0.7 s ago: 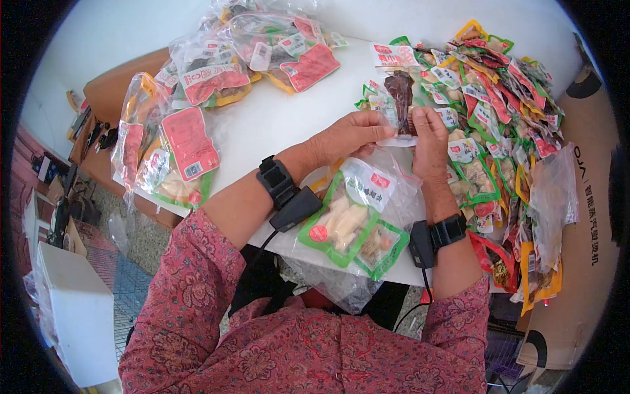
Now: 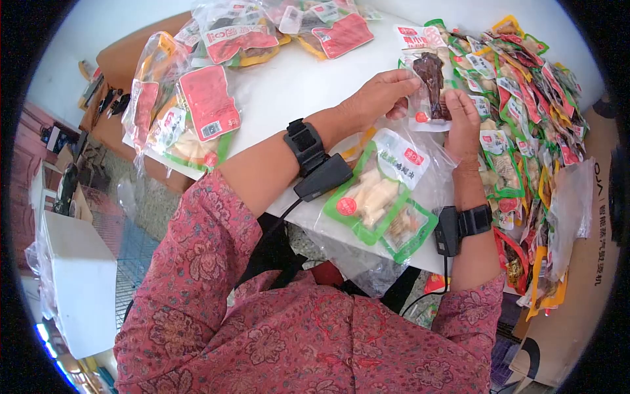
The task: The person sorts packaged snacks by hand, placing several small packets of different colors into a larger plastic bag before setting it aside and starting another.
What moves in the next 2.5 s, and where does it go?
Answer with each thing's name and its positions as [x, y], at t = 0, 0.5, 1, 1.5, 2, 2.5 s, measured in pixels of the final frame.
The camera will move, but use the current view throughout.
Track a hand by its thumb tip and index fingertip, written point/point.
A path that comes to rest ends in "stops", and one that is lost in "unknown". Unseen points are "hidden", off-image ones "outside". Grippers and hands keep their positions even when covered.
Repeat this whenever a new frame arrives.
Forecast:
duck leg snack packet with red and white label: [427, 79] [425, 81] [438, 92] [436, 97] [458, 85] [449, 86]
left hand: [416, 78]/[421, 92] [413, 74]/[420, 89] [425, 84]/[425, 103] [419, 68]/[431, 78] [425, 66]/[432, 70] [431, 83]/[430, 81]
right hand: [450, 93]/[443, 93] [462, 89]/[444, 87] [449, 37]/[439, 37] [455, 44]/[447, 46] [467, 55]/[464, 46] [467, 57]/[458, 48]

